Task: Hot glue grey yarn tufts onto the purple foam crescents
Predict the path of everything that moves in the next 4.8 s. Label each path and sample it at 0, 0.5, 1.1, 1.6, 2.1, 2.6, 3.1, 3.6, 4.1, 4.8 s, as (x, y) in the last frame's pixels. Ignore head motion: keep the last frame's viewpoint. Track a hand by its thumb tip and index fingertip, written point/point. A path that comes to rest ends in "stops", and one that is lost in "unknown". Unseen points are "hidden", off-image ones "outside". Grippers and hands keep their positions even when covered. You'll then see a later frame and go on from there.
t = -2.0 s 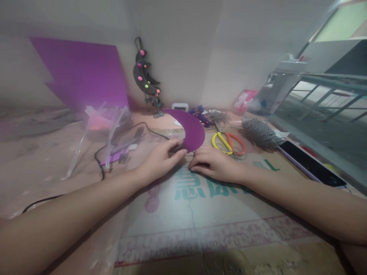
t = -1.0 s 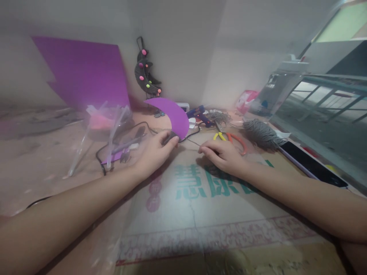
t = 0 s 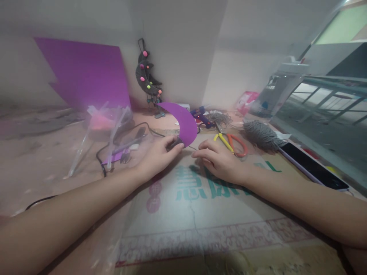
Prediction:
purple foam crescent: (186, 122) (196, 126) (196, 125) (197, 127) (199, 127) (200, 127) (200, 126) (192, 124) (207, 163) (209, 170)
left hand: (183, 144)/(183, 149) (186, 151)/(189, 140) (186, 150)/(188, 143) (186, 152)/(188, 138) (185, 152)/(191, 134) (185, 152)/(190, 132) (185, 152)/(189, 133) (178, 146)/(182, 141) (179, 153)/(188, 150) (187, 154)/(193, 145)
right hand: (204, 157)/(194, 158) (206, 157)/(197, 160) (201, 158)/(195, 160) (206, 156)/(193, 155) (207, 156)/(200, 160) (203, 156)/(199, 156) (204, 156)/(198, 158) (208, 141)/(206, 146) (207, 147)/(202, 145) (201, 153)/(196, 154)

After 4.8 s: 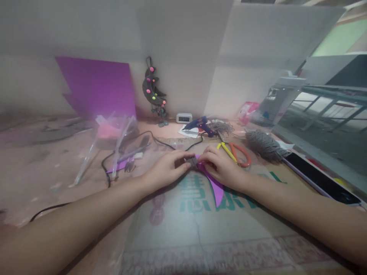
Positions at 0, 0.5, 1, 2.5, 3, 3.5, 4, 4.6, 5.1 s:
purple foam crescent: (213, 181) (204, 174) (203, 179) (197, 172) (199, 174) (198, 175) (197, 169) (195, 172) (193, 177)
blue hot glue gun: (200, 125) (200, 125) (200, 125) (200, 125) (198, 123) (194, 122) (206, 109) (227, 156) (219, 165)
grey yarn strand: (195, 162) (189, 156) (193, 160) (192, 177) (193, 178) (193, 180) (192, 173) (191, 175) (189, 179)
left hand: (190, 164)/(196, 155) (181, 156)/(188, 148) (187, 157)/(191, 152) (180, 150)/(187, 146) (182, 152)/(188, 149) (182, 153)/(189, 150) (180, 149)/(187, 145) (179, 146)/(178, 157) (180, 150)/(175, 160)
right hand: (204, 163)/(199, 163) (207, 153)/(200, 144) (204, 157)/(201, 159) (216, 142)/(213, 137) (203, 129)/(203, 125) (193, 129)/(194, 130) (202, 119)/(199, 120) (219, 162)/(218, 160) (212, 171)/(215, 170)

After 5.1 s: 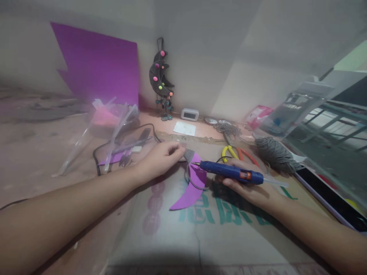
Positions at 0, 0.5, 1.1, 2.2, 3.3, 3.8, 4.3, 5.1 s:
right hand: (220, 179)/(223, 178) (218, 178)/(221, 177) (215, 181)/(221, 178) (215, 182)/(223, 180) (217, 181)/(225, 180) (218, 178)/(226, 177) (219, 174)/(228, 175) (220, 172)/(227, 171)

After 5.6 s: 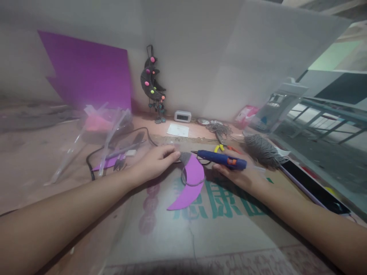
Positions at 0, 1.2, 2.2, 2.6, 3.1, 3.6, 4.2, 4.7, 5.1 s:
purple foam crescent: (194, 180) (191, 178) (193, 178) (193, 179) (193, 173) (192, 166) (193, 186) stops
blue hot glue gun: (221, 160) (222, 161) (236, 136) (195, 118) (191, 124) stops
grey yarn strand: (190, 184) (187, 183) (189, 176) (189, 185) (188, 178) (192, 170) (195, 158) (193, 163) (192, 164)
left hand: (181, 154)/(174, 163) (181, 150)/(175, 160) (180, 152)/(175, 161) (180, 152)/(175, 161) (178, 148)/(173, 158) (174, 143)/(168, 154) (182, 153)/(172, 163) (184, 156)/(175, 166) (184, 156)/(176, 166)
right hand: (213, 164)/(220, 164) (215, 164)/(221, 167) (228, 142)/(221, 151) (196, 126)/(197, 125) (200, 126)/(200, 123) (203, 175)/(195, 168) (207, 147)/(209, 152) (206, 156)/(199, 144) (200, 162)/(197, 161)

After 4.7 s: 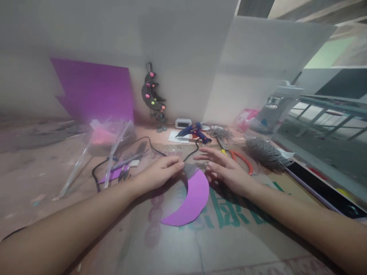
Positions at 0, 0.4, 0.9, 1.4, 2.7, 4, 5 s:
purple foam crescent: (198, 196) (197, 196) (199, 205) (203, 192) (211, 187) (209, 187) (208, 171)
grey yarn strand: (196, 171) (195, 172) (196, 178) (196, 164) (190, 169) (189, 177) (188, 162)
left hand: (186, 164)/(178, 174) (185, 164)/(179, 174) (188, 170)/(181, 181) (186, 162)/(178, 173) (196, 177)/(187, 185) (191, 167)/(194, 174) (190, 164)/(186, 174)
right hand: (207, 163)/(200, 151) (202, 169)/(199, 168) (202, 169)/(203, 172) (209, 159)/(205, 155) (206, 172)/(209, 180) (206, 172)/(210, 181) (208, 165)/(212, 176)

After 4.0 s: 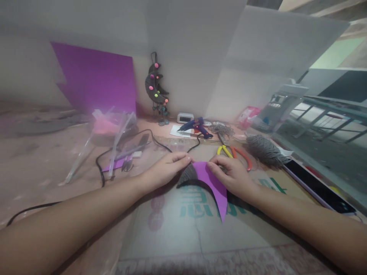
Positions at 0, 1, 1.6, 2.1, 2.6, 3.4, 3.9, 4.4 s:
purple foam crescent: (210, 178) (210, 164) (206, 169) stops
grey yarn strand: (191, 168) (191, 154) (188, 153) (189, 155) (190, 158) (189, 167) (190, 165) (191, 157)
left hand: (193, 158)/(195, 166) (193, 156)/(188, 166) (194, 158)/(194, 163) (192, 156)/(189, 160) (189, 152)/(192, 145) (191, 155)/(185, 164) (190, 153)/(185, 161) (197, 163)/(194, 163)
right hand: (208, 164)/(211, 173) (210, 158)/(213, 169) (205, 163)/(212, 173) (206, 163)/(211, 173) (207, 163)/(216, 173) (205, 164)/(206, 170) (207, 162)/(205, 166) (208, 159)/(204, 162)

